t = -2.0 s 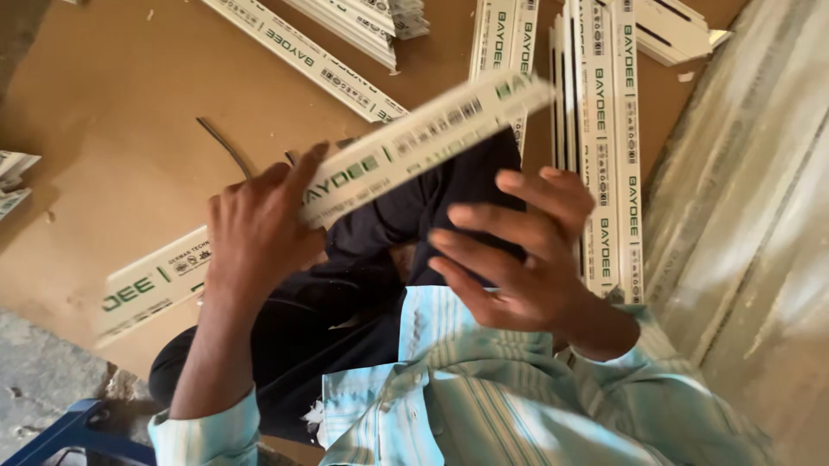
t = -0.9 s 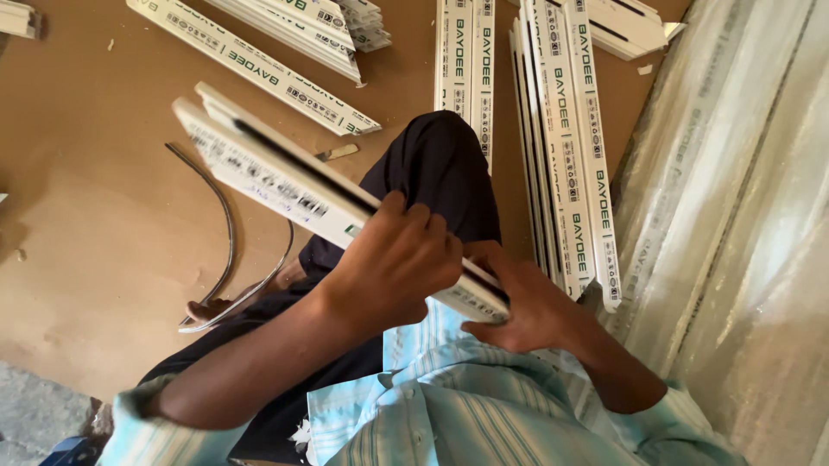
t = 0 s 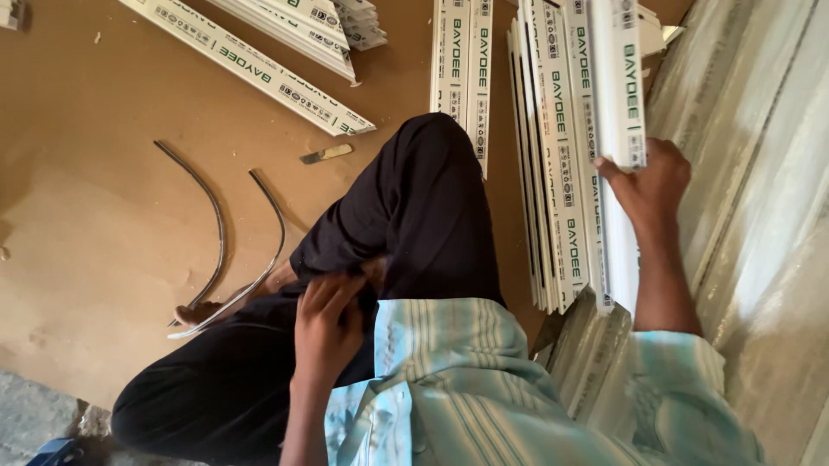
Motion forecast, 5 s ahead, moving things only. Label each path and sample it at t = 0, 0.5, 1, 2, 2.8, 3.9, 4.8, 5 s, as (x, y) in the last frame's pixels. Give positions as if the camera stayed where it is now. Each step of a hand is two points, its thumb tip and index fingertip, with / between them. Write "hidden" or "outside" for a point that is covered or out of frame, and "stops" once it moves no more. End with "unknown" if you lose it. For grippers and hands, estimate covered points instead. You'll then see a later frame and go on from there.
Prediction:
white BAYDEE PVC profile: (619, 91) (597, 140) (601, 158) (616, 140) (616, 123) stops
dark gray seal strip: (272, 263) (272, 263) (272, 263) (272, 263) (272, 263) (182, 295) (281, 299) (282, 286)
left hand: (349, 302)/(359, 280) (342, 336)/(345, 318) (333, 344)/(336, 321) (309, 325)/(310, 305) (254, 308)/(238, 287) (228, 281)/(224, 274) (323, 299)/(313, 288) (321, 305)/(312, 293)
right hand: (600, 162)/(618, 151) (581, 159)/(609, 150) (582, 164)/(603, 149) (612, 147)/(647, 127) (331, 283)/(316, 258) (313, 312)/(289, 284) (293, 253)/(277, 254) (267, 216)/(252, 223)

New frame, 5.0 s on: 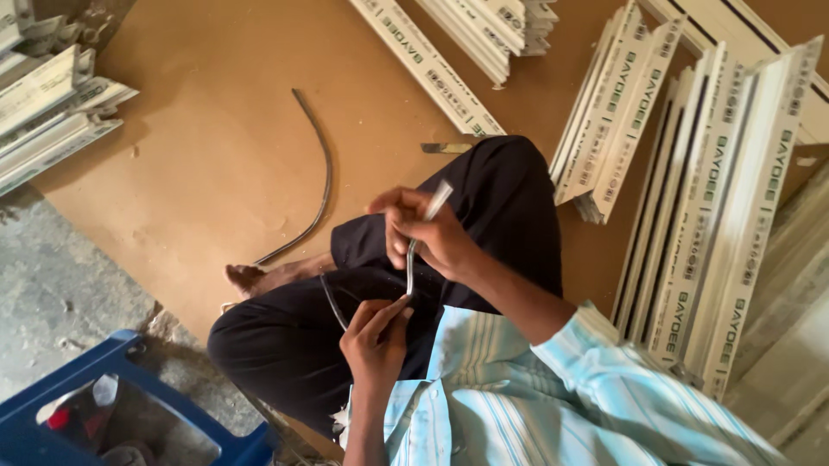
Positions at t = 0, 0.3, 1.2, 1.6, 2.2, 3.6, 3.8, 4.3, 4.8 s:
dark gray seal strip: (405, 295) (392, 298) (382, 253) (385, 257) (406, 263) (400, 262) (399, 262) (403, 252) (411, 236)
left hand: (406, 308)/(402, 295) (388, 310)/(383, 298) (313, 300)/(306, 286) (276, 336)/(270, 323) (246, 333)/(239, 324) (239, 313)/(234, 309) (241, 312)/(237, 308) (248, 289)/(246, 289) (280, 223)/(278, 220)
right hand: (392, 215)/(374, 216) (375, 211)/(369, 229) (430, 163)/(422, 156) (447, 153)/(434, 142) (446, 154)/(437, 159) (402, 181)/(397, 181) (397, 184)/(394, 183) (407, 167)/(405, 167) (419, 136)/(415, 136)

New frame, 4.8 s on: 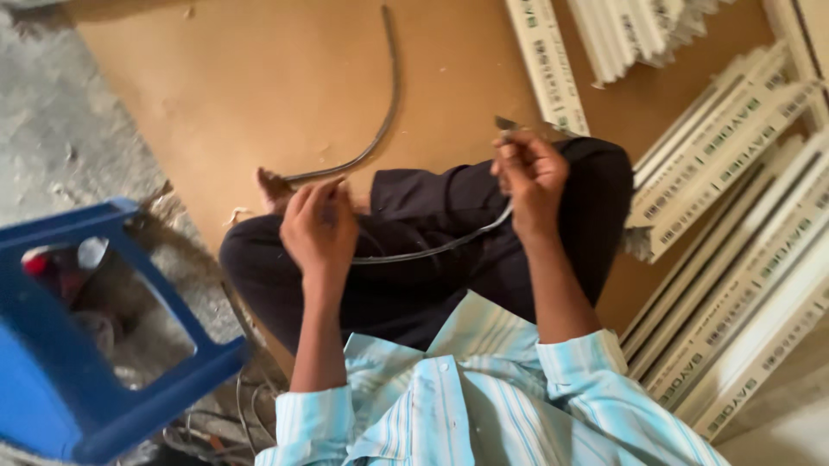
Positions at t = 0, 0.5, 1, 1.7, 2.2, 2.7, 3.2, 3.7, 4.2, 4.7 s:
white BAYDEE PVC profile: (536, 36) (536, 36) outside outside (361, 89) (351, 101) (348, 97) (346, 96) (337, 94) (351, 129)
dark gray seal strip: (461, 241) (493, 239) (513, 221) (497, 235) (459, 262) (448, 268) (446, 265) (447, 265) (409, 265) (406, 265)
left hand: (340, 185)/(338, 180) (526, 87)/(477, 63) (549, 64)/(496, 37) (422, 45)/(427, 52) (341, 144)/(351, 154) (352, 156)/(364, 162) (348, 154)/(364, 152) (345, 151)/(363, 155) (352, 148)/(366, 151) (380, 145)/(384, 140)
right hand: (505, 146)/(501, 143) (489, 135)/(485, 127) (511, 107)/(505, 103) (482, 118)/(477, 116) (453, 148)/(446, 147) (417, 187)/(415, 184) (410, 189)/(411, 183) (409, 193)/(410, 190) (423, 282)/(435, 284) (430, 261)/(445, 271)

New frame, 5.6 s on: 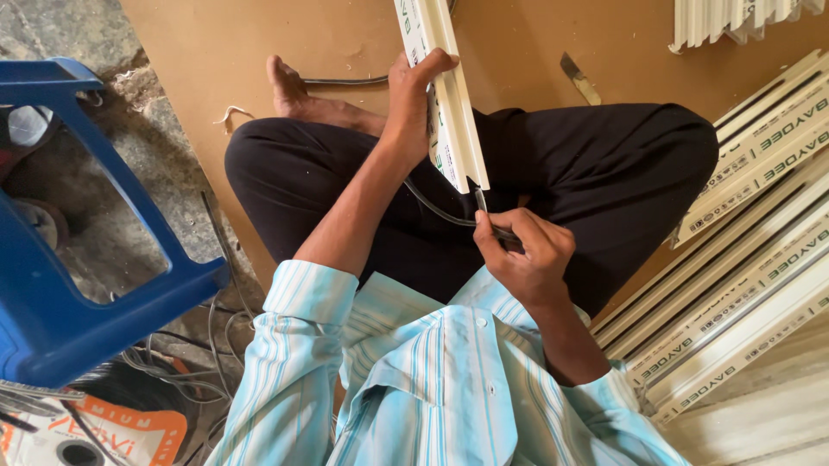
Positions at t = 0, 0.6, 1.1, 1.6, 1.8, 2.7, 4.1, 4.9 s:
white BAYDEE PVC profile: (429, 45) (430, 37) (429, 38) (429, 38) (432, 34) (412, 8) outside outside
dark gray seal strip: (443, 216) (444, 213) (442, 213) (442, 214) (444, 209) (469, 213) (447, 64) outside
left hand: (446, 61)/(443, 55) (449, 54)/(447, 52) (448, 56)/(443, 53) (448, 57)/(444, 52) (450, 52)/(447, 47) (440, 51)/(434, 42) outside (388, 5)/(397, 5)
right hand: (481, 211)/(492, 225) (482, 205)/(495, 219) (482, 206)/(494, 221) (482, 205)/(496, 220) (483, 192)/(495, 207) (462, 123)/(469, 93) outside outside

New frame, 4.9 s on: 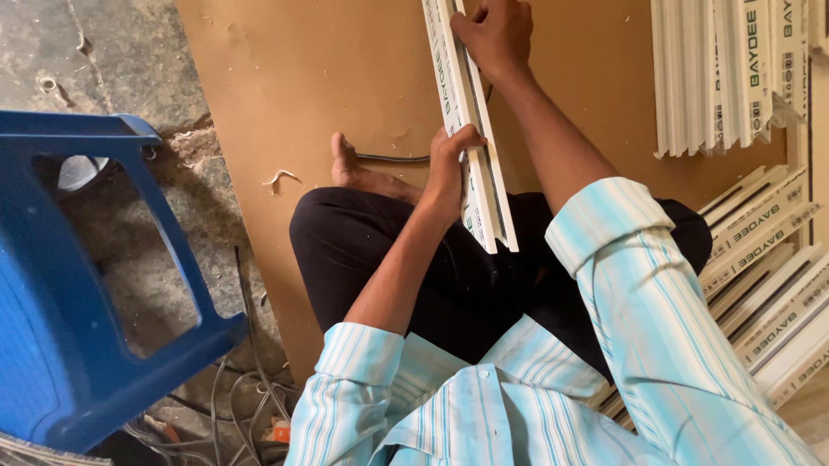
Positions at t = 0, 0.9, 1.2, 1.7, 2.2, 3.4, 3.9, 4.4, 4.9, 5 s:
white BAYDEE PVC profile: (460, 104) (452, 69) (458, 74) (436, 61) (456, 65) (481, 124) stops
dark gray seal strip: (477, 119) (466, 92) (472, 90) hidden hidden hidden hidden hidden hidden hidden
dark gray seal strip: (417, 159) (417, 159) (417, 159) (482, 100) (511, 127) (538, 281) (539, 275) stops
left hand: (474, 137)/(474, 134) (463, 119)/(476, 120) (460, 116)/(467, 114) (454, 107)/(467, 101) (466, 114)/(492, 86) (493, 119)/(503, 118) (496, 121)/(503, 118) (496, 121)/(505, 120) stops
right hand: (455, 10)/(473, 25) outside/(471, 24) (506, 68)/(524, 57) (481, 21)/(500, 11) (551, 52)/(557, 47) (514, 289)/(513, 293) (528, 284)/(529, 295) (523, 282)/(522, 290) stops

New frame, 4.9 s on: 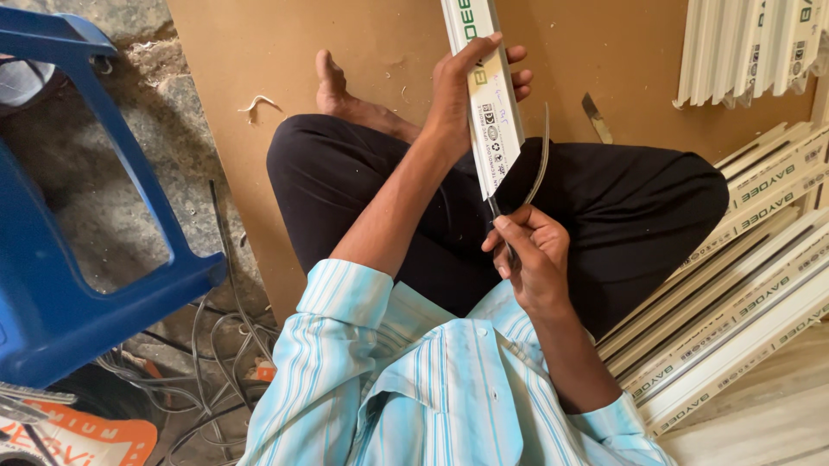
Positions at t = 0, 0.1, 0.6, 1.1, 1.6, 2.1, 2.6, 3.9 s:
white BAYDEE PVC profile: (475, 45) (475, 45) (468, 36) (461, 29) (472, 3) (478, 17) (474, 22) (485, 64)
dark gray seal strip: (525, 211) (525, 211) (512, 216) (490, 240) (504, 242) (507, 245) (484, 197) (486, 91)
left hand: (491, 40)/(502, 45) (491, 41)/(502, 46) (482, 35)/(494, 39) (483, 41)/(491, 43) (496, 119)/(494, 86) (504, 160)/(496, 98) (453, 7)/(454, 11) outside/(464, 24)
right hand: (502, 219)/(503, 229) (503, 217)/(502, 223) (487, 196)/(490, 205) (501, 175)/(496, 179) (517, 103)/(503, 83) (512, 110)/(503, 92) (512, 123)/(502, 107) (537, 155)/(515, 138)

